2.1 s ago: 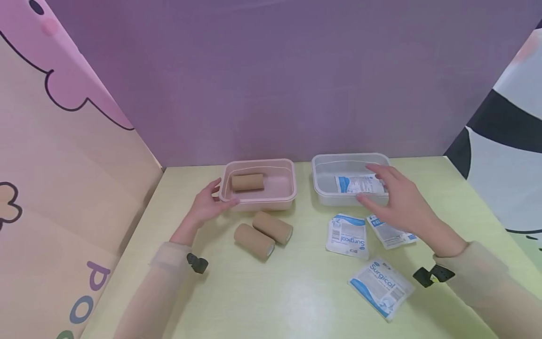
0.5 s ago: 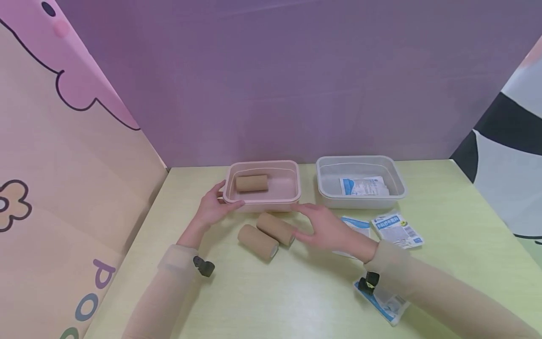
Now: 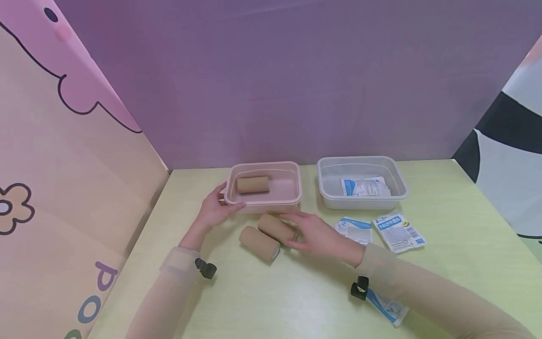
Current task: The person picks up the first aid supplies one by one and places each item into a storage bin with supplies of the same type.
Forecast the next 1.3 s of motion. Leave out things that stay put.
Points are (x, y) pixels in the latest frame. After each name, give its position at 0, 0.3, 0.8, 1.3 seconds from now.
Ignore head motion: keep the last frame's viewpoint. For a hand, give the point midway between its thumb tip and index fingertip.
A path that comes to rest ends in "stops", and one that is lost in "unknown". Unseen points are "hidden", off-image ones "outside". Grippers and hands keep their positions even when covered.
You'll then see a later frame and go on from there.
tan bandage roll: (277, 230) (276, 229) (281, 225) (288, 204)
right hand: (292, 226) (291, 227) (297, 223) (305, 204)

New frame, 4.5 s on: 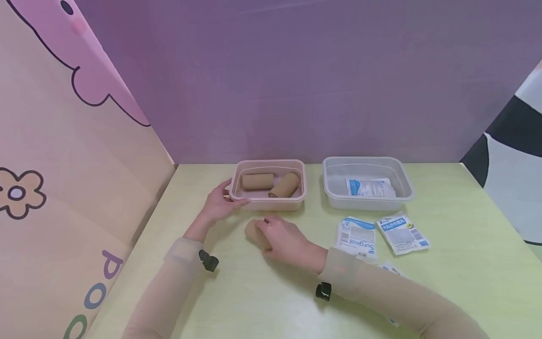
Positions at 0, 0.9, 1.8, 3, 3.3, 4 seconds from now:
tan bandage roll: (262, 236) (271, 204) (270, 189) (258, 186) stops
right hand: (272, 237) (284, 204) (285, 189) (274, 185) (273, 184) (268, 184)

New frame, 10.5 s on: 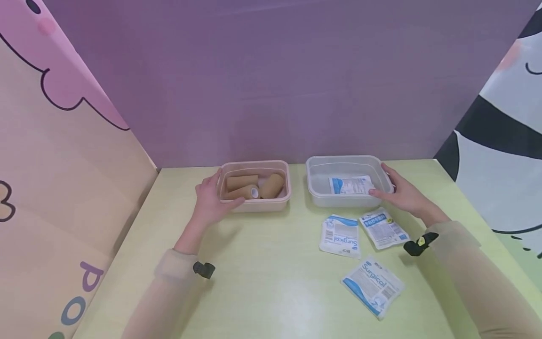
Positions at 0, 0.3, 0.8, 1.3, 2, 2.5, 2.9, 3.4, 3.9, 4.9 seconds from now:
white and blue Surgical packet: (340, 235) (340, 235) (340, 235) (340, 235) (340, 235) (344, 238) (344, 237) (345, 237) (347, 235) (339, 193)
left hand: (246, 183) (270, 183) (308, 181) (340, 198) (358, 227) (361, 234) (361, 237) (361, 238) (363, 235) (352, 193)

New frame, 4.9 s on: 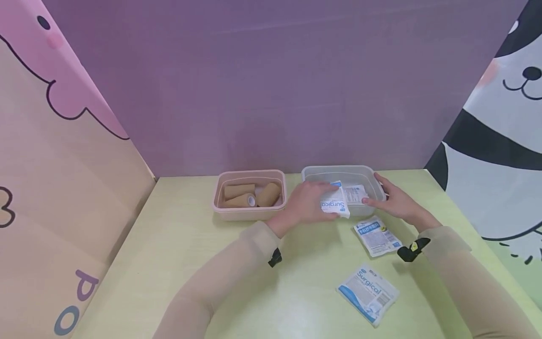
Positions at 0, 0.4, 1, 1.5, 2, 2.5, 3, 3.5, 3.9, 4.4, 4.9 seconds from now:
white and blue Surgical packet: (334, 200) (332, 186) (337, 186) (337, 186) (330, 188) (321, 190) stops
left hand: (346, 200) (345, 184) (349, 182) (349, 182) (356, 180) (374, 181) (379, 216) (383, 233) (387, 240) (386, 240) (379, 238)

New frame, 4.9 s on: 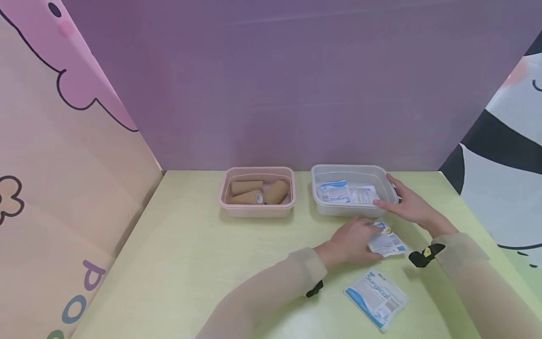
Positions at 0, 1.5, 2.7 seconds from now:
white packet with blue label and yellow mark: (384, 240) (361, 204) (355, 186)
left hand: (389, 242) (362, 211) (358, 189)

